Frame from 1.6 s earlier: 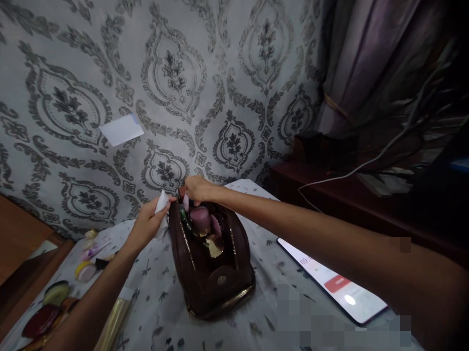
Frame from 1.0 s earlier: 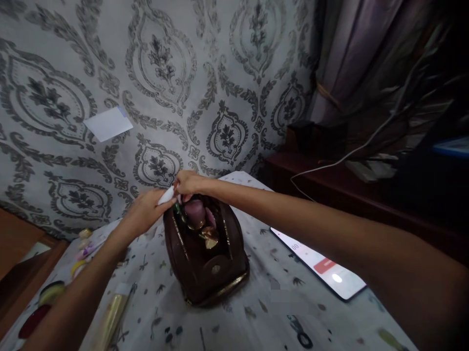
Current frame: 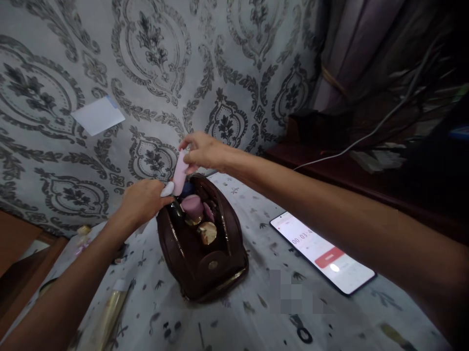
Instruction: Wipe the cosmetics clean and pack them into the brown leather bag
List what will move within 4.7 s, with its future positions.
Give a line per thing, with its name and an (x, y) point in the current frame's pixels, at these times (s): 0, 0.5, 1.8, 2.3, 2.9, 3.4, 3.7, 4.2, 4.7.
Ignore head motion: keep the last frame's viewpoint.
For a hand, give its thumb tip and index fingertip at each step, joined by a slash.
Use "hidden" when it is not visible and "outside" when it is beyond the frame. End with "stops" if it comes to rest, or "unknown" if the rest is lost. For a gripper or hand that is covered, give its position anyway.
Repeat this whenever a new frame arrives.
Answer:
white wipe: (168, 189) (166, 179) (158, 185) (150, 184) (153, 186) (164, 182) (164, 184) (169, 187) (167, 188)
pale pink tube: (180, 173) (186, 186) (179, 203) (180, 209) (180, 208) (178, 201) (189, 210) (187, 219) (184, 215)
left hand: (171, 196)/(160, 196) (168, 186)/(159, 184) (170, 188)/(156, 192) (163, 184)/(167, 184) (165, 188)/(165, 190) (172, 191)/(162, 193) (171, 193)/(159, 193) (177, 196)/(166, 198) (174, 198)/(165, 199)
right hand: (186, 161)/(176, 153) (194, 171)/(182, 163) (178, 203)/(171, 188) (172, 195)/(169, 183) (176, 197)/(165, 187) (176, 190)/(171, 180) (187, 195)/(181, 192) (185, 205)/(181, 201) (186, 216)/(177, 199)

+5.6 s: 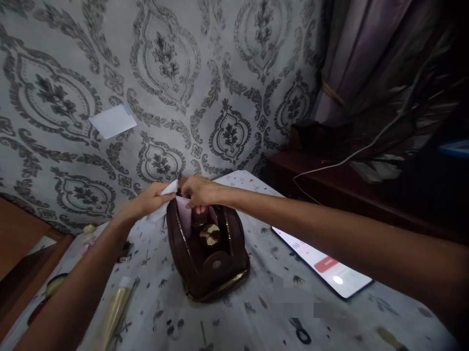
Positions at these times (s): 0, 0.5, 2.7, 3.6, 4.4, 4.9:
white wipe: (170, 188) (174, 189) hidden outside outside outside
left hand: (178, 198)/(174, 200) (180, 195)/(178, 197) outside outside outside outside
right hand: (187, 208)/(184, 205) (188, 211)/(188, 214) unknown

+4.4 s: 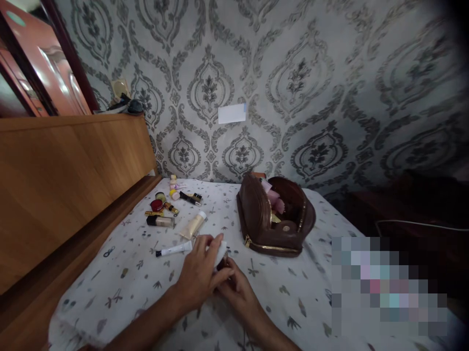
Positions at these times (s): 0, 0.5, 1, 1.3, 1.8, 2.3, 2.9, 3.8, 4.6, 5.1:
white wipe: (220, 252) (220, 242) (218, 262) (232, 262) (229, 260) (220, 253) (213, 254) (218, 267) (227, 266) (263, 257)
dark red bottle with white cap: (222, 265) (217, 280) (219, 278) (228, 263) (230, 258) (240, 252) (231, 251) (231, 256) (239, 254) (279, 240)
left hand: (229, 267)/(225, 236) (232, 241)/(226, 252) (233, 232)/(234, 247) (227, 237)/(231, 230) (229, 250)/(229, 234) (224, 239)/(229, 242) (216, 234)/(216, 239) (222, 240)/(228, 242) (227, 241)/(229, 246) (264, 239)/(267, 234)
right hand: (215, 275)/(213, 255) (213, 294)/(210, 272) (225, 283)/(214, 269) (226, 272)/(225, 250) (228, 276)/(224, 246) (233, 255)/(237, 242) (239, 247)/(237, 252) (227, 265)/(234, 242) (236, 260)/(240, 244) (283, 244)/(286, 232)

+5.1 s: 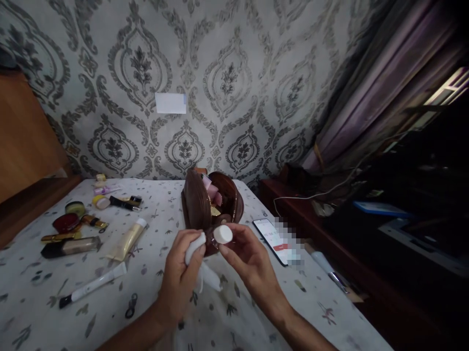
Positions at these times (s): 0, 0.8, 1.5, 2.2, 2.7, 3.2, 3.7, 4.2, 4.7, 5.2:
white wipe: (201, 263) (209, 256) (195, 257) (215, 251) (217, 249) (219, 248) (221, 254) stops
dark red bottle with white cap: (215, 240) (217, 265) (205, 266) (244, 228) (231, 201) (225, 206) (225, 210) stops
left hand: (202, 242)/(205, 235) (211, 259)/(219, 251) (192, 254)/(199, 262) (216, 251)/(218, 224) (220, 248)/(224, 228) (217, 252)/(224, 228) stops
right hand: (218, 244)/(221, 229) (209, 265)/(208, 258) (211, 265)/(209, 249) (260, 221)/(267, 220) (229, 194)/(234, 193) (221, 205)/(223, 201) (224, 209)/(222, 203) (228, 211)/(223, 205) (226, 212)/(230, 208) (226, 213)/(232, 209)

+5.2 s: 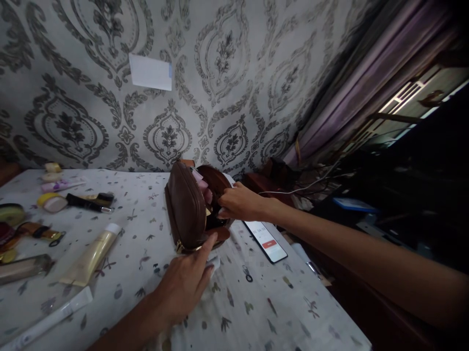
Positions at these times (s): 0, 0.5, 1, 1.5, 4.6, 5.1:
white wipe: (213, 265) (213, 264) (212, 263) (212, 267) hidden outside
beige foundation bottle with black cap: (23, 268) (23, 268) (23, 268) (23, 268) outside (111, 286)
left hand: (209, 266)/(217, 234) (209, 266)/(216, 234) (209, 263)/(216, 231) (211, 263)/(215, 230) outside (108, 268)/(104, 283)
right hand: (220, 215)/(226, 210) (220, 216)/(226, 211) (225, 212)/(218, 205) (223, 213)/(219, 208) (217, 208)/(211, 211) (182, 258)/(171, 255)

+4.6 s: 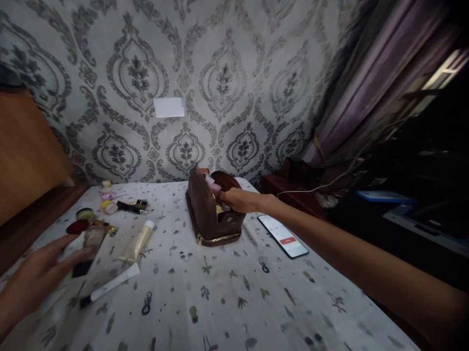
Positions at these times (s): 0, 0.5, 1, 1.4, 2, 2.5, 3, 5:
white wipe: hidden (134, 289) (157, 275) (154, 268) (149, 258) (171, 262) (171, 299) (184, 281)
beige foundation bottle with black cap: (89, 250) (150, 254) (178, 267) (173, 295) (169, 282) (180, 280) (189, 267) (192, 291)
left hand: (90, 247)/(86, 241) (152, 237)/(149, 250) (147, 244)/(151, 241) (173, 259)/(179, 246) (158, 251)/(164, 253) (168, 262)/(175, 251) (176, 265)/(181, 258) (174, 276)/(183, 255)
right hand: (227, 205)/(222, 209) (197, 232)/(190, 233) (187, 265)/(181, 262) (179, 283)/(173, 271) (174, 292)/(183, 271) (178, 287)/(183, 269) (185, 276)/(190, 261) (177, 291)/(175, 268)

